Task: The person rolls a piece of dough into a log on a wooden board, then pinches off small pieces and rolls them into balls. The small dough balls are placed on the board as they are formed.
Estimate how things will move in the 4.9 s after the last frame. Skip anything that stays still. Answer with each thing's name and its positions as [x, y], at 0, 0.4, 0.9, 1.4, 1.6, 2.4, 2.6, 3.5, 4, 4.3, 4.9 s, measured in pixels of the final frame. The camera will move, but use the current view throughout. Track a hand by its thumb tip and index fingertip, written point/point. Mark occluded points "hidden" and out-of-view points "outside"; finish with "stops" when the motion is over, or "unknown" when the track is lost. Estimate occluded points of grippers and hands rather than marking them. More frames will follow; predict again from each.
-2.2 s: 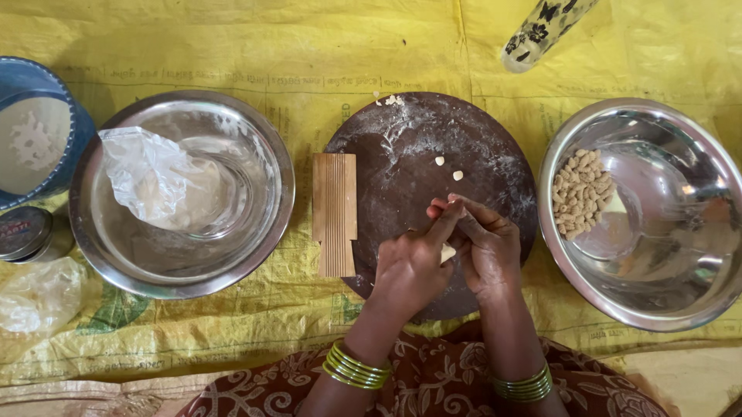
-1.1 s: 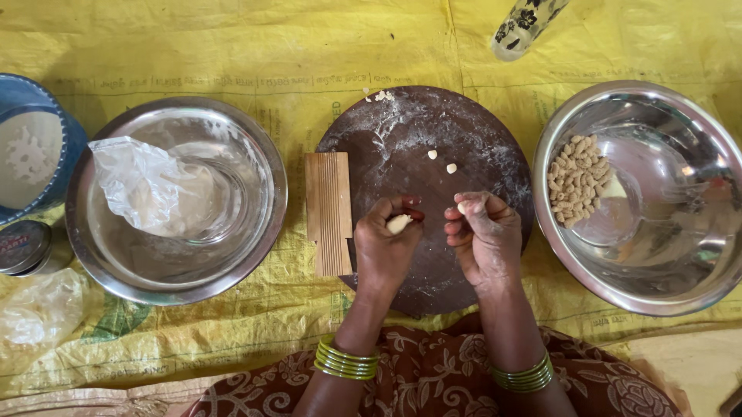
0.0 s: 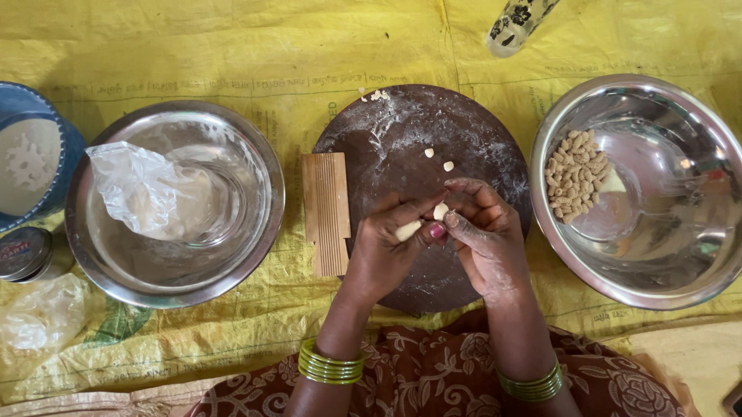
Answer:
pale dough log: [407, 231] [390, 222] [386, 220] [385, 227] [385, 227] [384, 225] [383, 224] [407, 230] [403, 228] [402, 226] [394, 242]
left hand: [441, 230]/[445, 200] [419, 209]/[422, 210] [408, 202]/[415, 215] [401, 199]/[405, 201] [402, 198]/[407, 203] [403, 196]/[407, 204] [401, 195]/[406, 203] [438, 225]/[444, 210] [435, 223]/[442, 208] [432, 218]/[436, 209] [396, 195]/[403, 188]
right hand: [451, 217]/[450, 189] [427, 223]/[423, 202] [442, 215]/[434, 203] [442, 212]/[436, 206] [448, 218]/[431, 199] [445, 207]/[445, 200] [481, 187]/[481, 182] [460, 219]/[449, 202] [454, 218]/[447, 193] [445, 218]/[448, 192] [453, 208]/[444, 198]

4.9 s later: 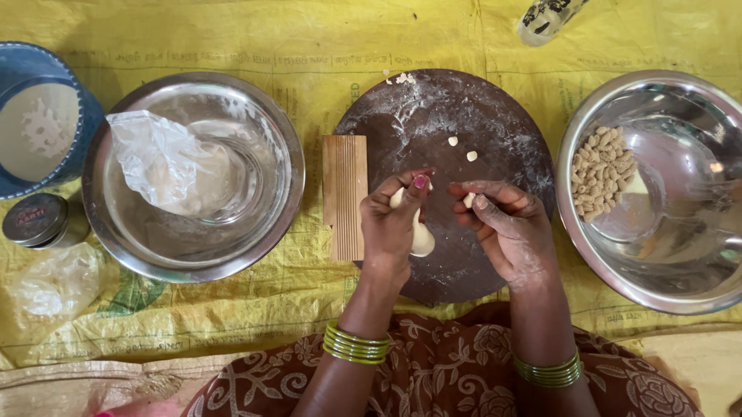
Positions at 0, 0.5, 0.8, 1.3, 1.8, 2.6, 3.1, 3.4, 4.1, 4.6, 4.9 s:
pale dough log: [417, 229] [419, 229] [419, 229] [414, 208] [431, 238] [440, 226] [449, 224] [455, 222] [433, 207] [427, 206] [424, 203]
small dough ball: [470, 200] [489, 188] [498, 183] [480, 182] stops
small dough ball: hidden hidden hidden hidden hidden hidden hidden [518, 181] [478, 199] [468, 200] [460, 197]
left hand: [423, 181]/[429, 174] [425, 178]/[429, 175] [425, 179]/[432, 178] [441, 202]/[424, 176] [403, 171]/[457, 199] [432, 175]/[405, 156] [455, 202]/[458, 206] [453, 204]/[459, 209] [468, 200]/[465, 191] [456, 199]/[458, 196] [449, 194]/[438, 172]
right hand: [481, 198]/[472, 187] [506, 191]/[503, 187] [513, 185]/[511, 172] [446, 210]/[444, 196] [466, 211]/[460, 201] [447, 222]/[448, 218] [467, 196]/[469, 192] [518, 179]/[526, 165] [485, 205]/[492, 196] [475, 197]/[477, 192] [465, 204]/[465, 186]

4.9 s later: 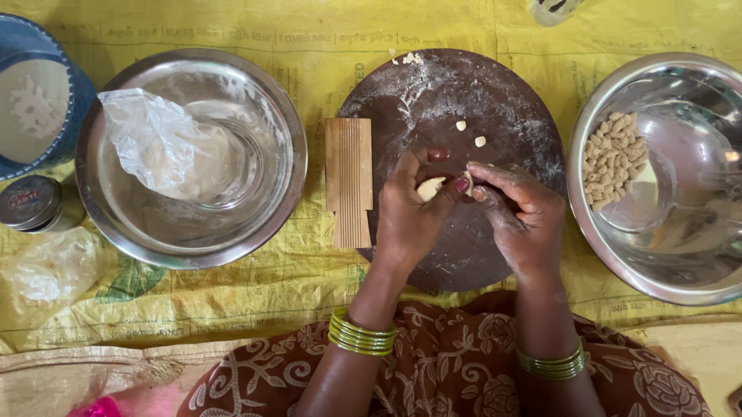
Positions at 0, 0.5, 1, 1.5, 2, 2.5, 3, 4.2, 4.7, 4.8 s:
pale dough log: [430, 189] [436, 196] [423, 191] [442, 199] [444, 202] [446, 206] [448, 207] [453, 216] [440, 206] [431, 208]
small dough ball: [468, 183] [466, 184] [504, 182] [498, 181] [487, 186] [475, 186] [487, 189] [491, 182] [543, 159] [559, 156]
left hand: [457, 180]/[446, 156] [453, 189]/[440, 153] [442, 179]/[443, 155] [466, 188]/[471, 174] [484, 194]/[483, 175] [471, 191]/[467, 181] [482, 204]/[491, 175] [465, 178]/[477, 198] [439, 159]/[457, 177] [426, 157]/[447, 168]
right hand: [473, 190]/[474, 171] [464, 194]/[465, 174] [509, 185]/[501, 175] [506, 183]/[503, 169] [499, 184]/[498, 182] [486, 190]/[483, 180] [495, 190]/[494, 180] [490, 185]/[490, 177] [556, 161]/[557, 155] [570, 154]/[570, 149]

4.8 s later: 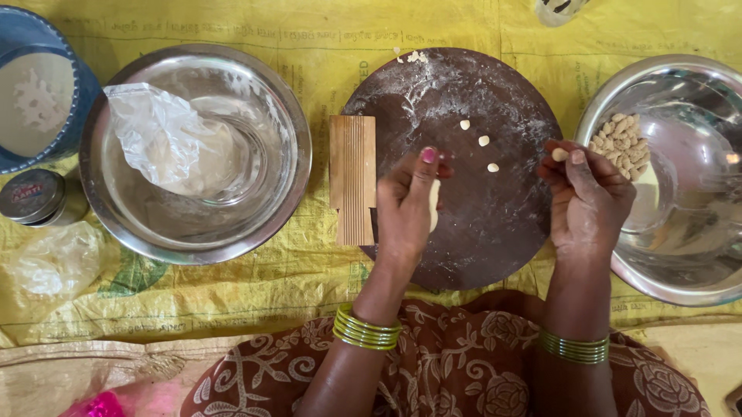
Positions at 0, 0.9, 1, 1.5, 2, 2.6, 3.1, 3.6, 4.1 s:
pale dough log: [434, 204] [422, 199] [423, 201] [456, 206] [455, 210] [454, 216] [447, 213] [449, 191] [448, 197]
small dough ball: [560, 154] [497, 135] [492, 119] [495, 85] stops
small dough ball: hidden hidden hidden hidden hidden [496, 193] [487, 183] [495, 171] [484, 185]
left hand: [429, 154]/[449, 165] [401, 144]/[428, 150] [392, 146]/[428, 149] [438, 172]/[422, 143] [482, 190]/[438, 148] [485, 197]/[445, 141] [450, 171]/[458, 160] [485, 190]/[481, 164] [487, 192]/[495, 163]
right hand: [570, 153]/[570, 148] [537, 163]/[527, 143] [533, 157]/[523, 145] [455, 218]/[451, 193] [483, 200]/[482, 198] [499, 192]/[498, 187] [498, 190]/[496, 173] [510, 177]/[500, 165] [502, 189]/[491, 180]

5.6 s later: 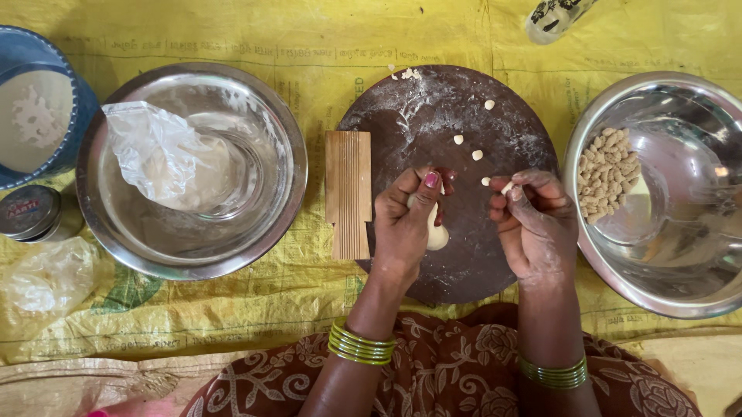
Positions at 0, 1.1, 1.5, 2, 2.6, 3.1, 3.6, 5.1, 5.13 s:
pale dough log: [435, 225] [436, 225] [433, 223] [433, 222] [424, 213] [427, 211] [421, 207] [453, 245] [452, 243]
small dough ball: [508, 188] [541, 174] [549, 170] [566, 166] [529, 133] [498, 105] [492, 84] stops
left hand: [434, 174]/[453, 177] [439, 176]/[453, 175] [435, 174]/[448, 178] [434, 174]/[447, 177] [452, 187]/[447, 192] [453, 200]/[440, 161] [437, 200]/[424, 169] [465, 203]/[456, 159] [464, 201]/[455, 158]
right hand: [514, 191]/[519, 179] [553, 174]/[551, 163] [573, 174]/[554, 162] [573, 169]/[559, 162] [501, 188]/[505, 177] [465, 215]/[463, 194] [449, 209]/[451, 192] [515, 206]/[514, 178] [512, 206]/[511, 177]

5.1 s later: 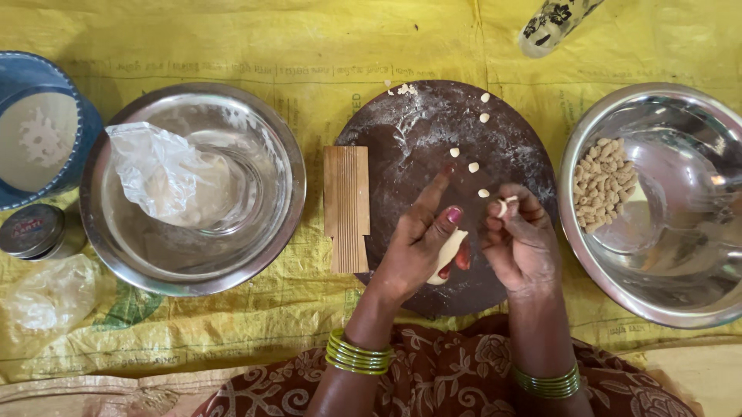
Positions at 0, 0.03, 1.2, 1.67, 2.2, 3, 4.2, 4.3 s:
pale dough log: [448, 254] [447, 252] [431, 223] [430, 221] [423, 214] stops
small dough ball: [506, 206] [500, 206] [477, 205] [496, 201] [494, 193] [530, 183] [494, 191] hidden
left hand: [458, 213]/[450, 169] [457, 211]/[449, 169] [464, 210]/[473, 200] [453, 204]/[463, 183] [442, 199]/[449, 177] [438, 200]/[446, 181] [439, 198]/[444, 175] [436, 199]/[441, 176]
right hand: [508, 215]/[507, 187] [505, 215]/[503, 186] [481, 207]/[482, 199] [499, 197]/[500, 190] [493, 198]/[491, 183] [539, 179]/[530, 174] [485, 192]/[500, 192] [477, 189]/[493, 189]

